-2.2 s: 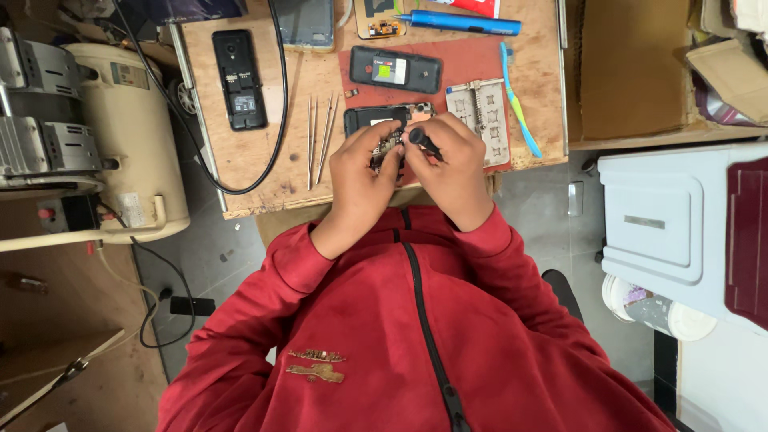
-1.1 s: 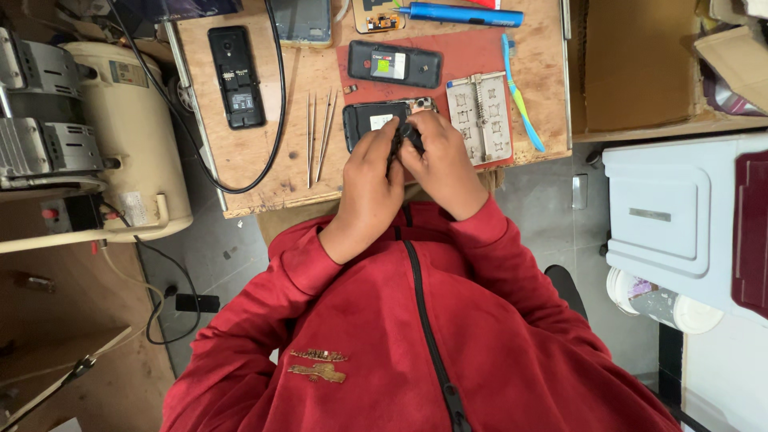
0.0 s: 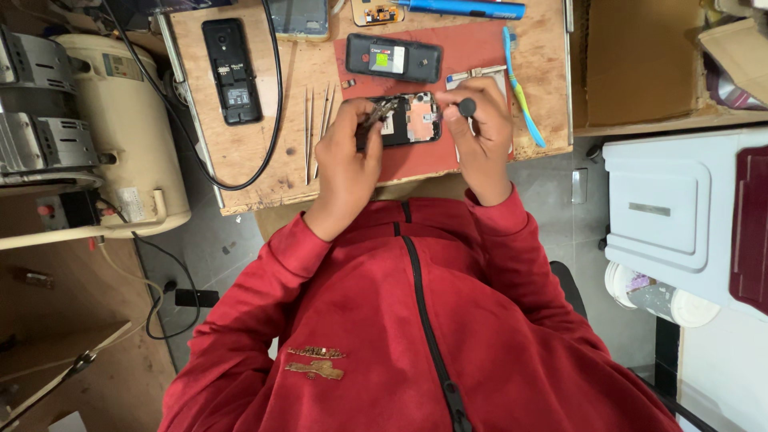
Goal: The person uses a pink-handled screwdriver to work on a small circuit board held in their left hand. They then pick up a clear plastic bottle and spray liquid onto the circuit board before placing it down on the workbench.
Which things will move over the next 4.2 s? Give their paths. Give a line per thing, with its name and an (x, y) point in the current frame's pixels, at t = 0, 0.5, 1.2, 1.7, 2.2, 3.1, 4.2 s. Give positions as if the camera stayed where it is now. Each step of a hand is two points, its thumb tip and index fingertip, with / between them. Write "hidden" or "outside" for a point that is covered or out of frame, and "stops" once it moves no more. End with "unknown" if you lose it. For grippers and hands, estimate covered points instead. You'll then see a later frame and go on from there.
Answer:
small circuit board: (377, 115) (362, 111) (374, 112) (390, 120) (392, 122) (396, 125) (401, 144)
pink and black screwdriver: (468, 113) (455, 111) (476, 107) (446, 116) (450, 122) (453, 125) (445, 128)
left hand: (373, 126)/(370, 106) (366, 130)/(374, 115) (373, 122)/(364, 110) (388, 130)/(381, 116) (392, 132)/(383, 118) (392, 133)/(390, 118) (401, 145)/(404, 115)
right hand: (447, 107)/(441, 99) (457, 102)/(454, 92) (459, 102)/(453, 115) (427, 116)/(422, 112) (424, 120)/(419, 113) (424, 119)/(423, 116) (418, 126)/(417, 123)

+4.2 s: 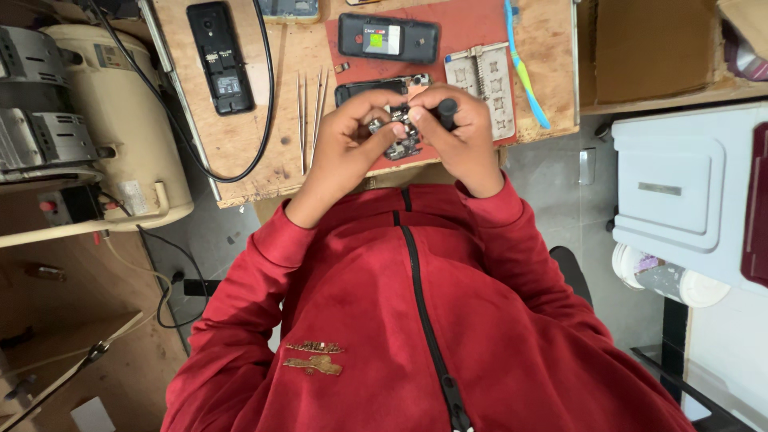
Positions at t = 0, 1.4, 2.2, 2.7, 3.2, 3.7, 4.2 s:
small circuit board: (400, 132) (395, 125) (393, 122) (384, 116) (378, 114) (390, 120) (392, 123)
pink and black screwdriver: (445, 114) (444, 79) (446, 80) (470, 106) (380, 244) (508, 74) (489, 48)
left hand: (400, 134)/(401, 102) (396, 110)/(398, 99) (393, 106)/(394, 92) (387, 100)/(384, 85) (379, 96)/(375, 82) (392, 103)/(391, 88) (390, 105)/(392, 92)
right hand: (417, 112)/(415, 109) (431, 92)/(494, 47) (431, 90)/(491, 62) (448, 133)/(475, 89) (378, 252)/(377, 243) (506, 66)/(504, 47) (481, 61)/outside

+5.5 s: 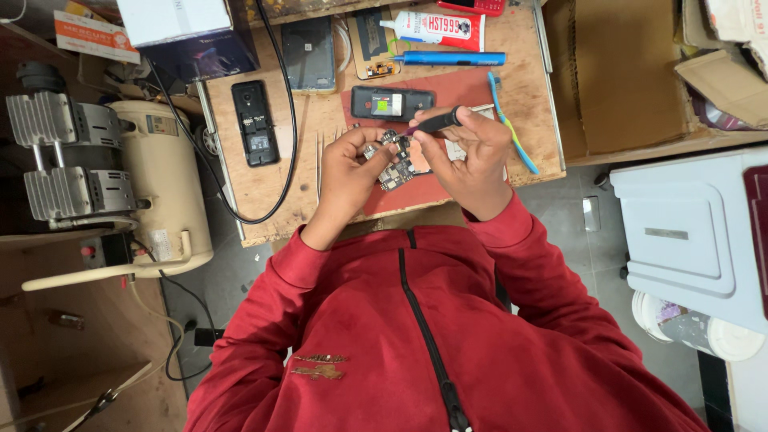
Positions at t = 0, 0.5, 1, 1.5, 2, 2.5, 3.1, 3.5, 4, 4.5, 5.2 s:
pink and black screwdriver: (431, 124) (428, 124) (417, 128) (419, 129) (426, 126) (418, 127) (421, 126) (415, 143) (416, 143) (417, 144) (425, 140)
left hand: (393, 148)/(394, 140) (393, 147)/(395, 138) (392, 149)/(392, 139) (395, 152)/(397, 144) (396, 153)/(398, 145) (398, 154)/(399, 145) (400, 155)/(400, 147) (397, 153)/(395, 146) (395, 160)/(388, 136) (398, 173)/(396, 137) (408, 178)/(407, 136)
right hand: (419, 136)/(461, 110) (419, 135)/(460, 111) (409, 139)/(441, 112) (409, 142)/(441, 117) (416, 137)/(448, 113) (412, 144)/(443, 113) (424, 134)/(439, 111) (406, 147)/(413, 135) (403, 145)/(418, 141) (410, 148)/(417, 135) (420, 144)/(422, 135)

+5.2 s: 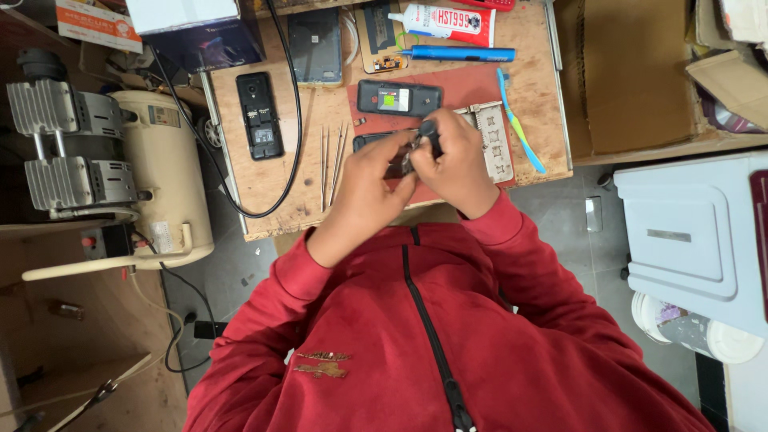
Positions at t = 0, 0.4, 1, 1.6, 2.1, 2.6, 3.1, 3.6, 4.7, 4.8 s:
small circuit board: (406, 156) (422, 149) (396, 148) (378, 140) (374, 140) (372, 139) (370, 138) (370, 139) (392, 139) (391, 139)
pink and black screwdriver: (431, 137) (447, 131) (441, 139) (470, 126) (445, 142) (412, 181) (459, 113) (438, 120) (432, 123) (431, 122)
left hand: (413, 175)/(413, 132) (418, 176)/(424, 131) (378, 125)/(410, 137) (375, 139)/(386, 122) (371, 137)/(382, 126) (369, 139)/(378, 128) (371, 138)/(376, 127) (385, 141)/(378, 129) (396, 145)/(398, 129) (396, 146)/(400, 129)
right hand: (426, 140)/(428, 131) (437, 130)/(436, 129) (432, 142)/(432, 138) (470, 133)/(481, 130) (444, 152)/(445, 143) (409, 182)/(408, 169) (459, 120)/(456, 96) (421, 127)/(421, 120) (413, 124)/(419, 130) (414, 126)/(419, 131)

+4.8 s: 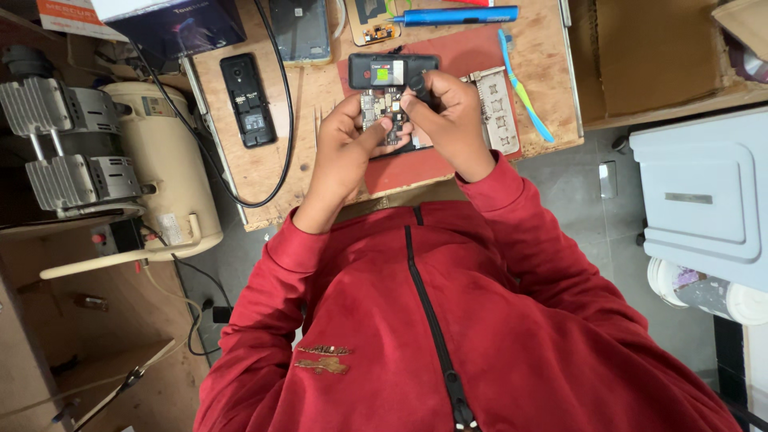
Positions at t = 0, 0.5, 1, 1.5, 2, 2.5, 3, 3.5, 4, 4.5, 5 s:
pink and black screwdriver: (424, 92) (429, 92) (468, 98) (457, 116) (453, 122) (445, 122) (454, 117) (455, 102) (454, 106) (445, 123) (439, 139)
right hand: (405, 98)/(410, 103) (413, 96)/(414, 99) (487, 96)/(479, 86) (422, 120)/(457, 103) (418, 121)/(451, 109) (412, 120)/(443, 110) (422, 115)/(454, 105) (426, 105)/(455, 90) (426, 108)/(454, 94) (415, 122)/(444, 112) (407, 128)/(430, 126)

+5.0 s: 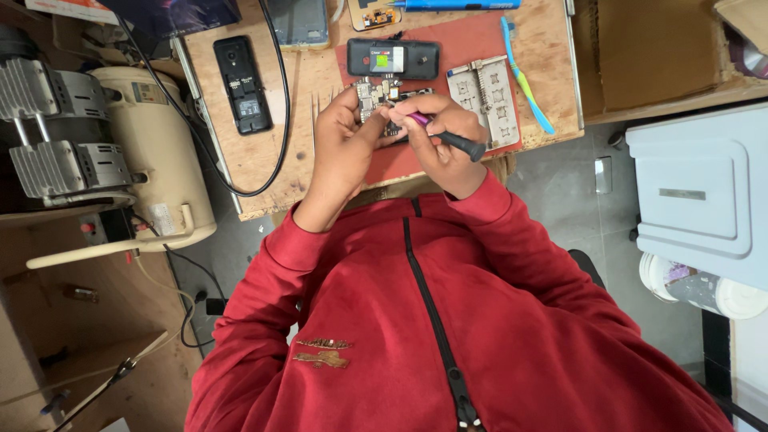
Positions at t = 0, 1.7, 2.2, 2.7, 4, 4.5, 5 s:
small circuit board: (377, 102) (356, 96) (357, 93) (364, 93) stops
pink and black screwdriver: (442, 132) (456, 31) stops
clear plastic spray bottle: hidden hidden hidden (662, 9) (433, 191) (433, 184) (437, 181)
left hand: (386, 108)/(389, 94) (356, 93)/(361, 87) (355, 92)/(362, 82) (356, 91)/(368, 72) (311, 71)/(359, 58) (312, 70)/(360, 59) (318, 73)/(362, 64)

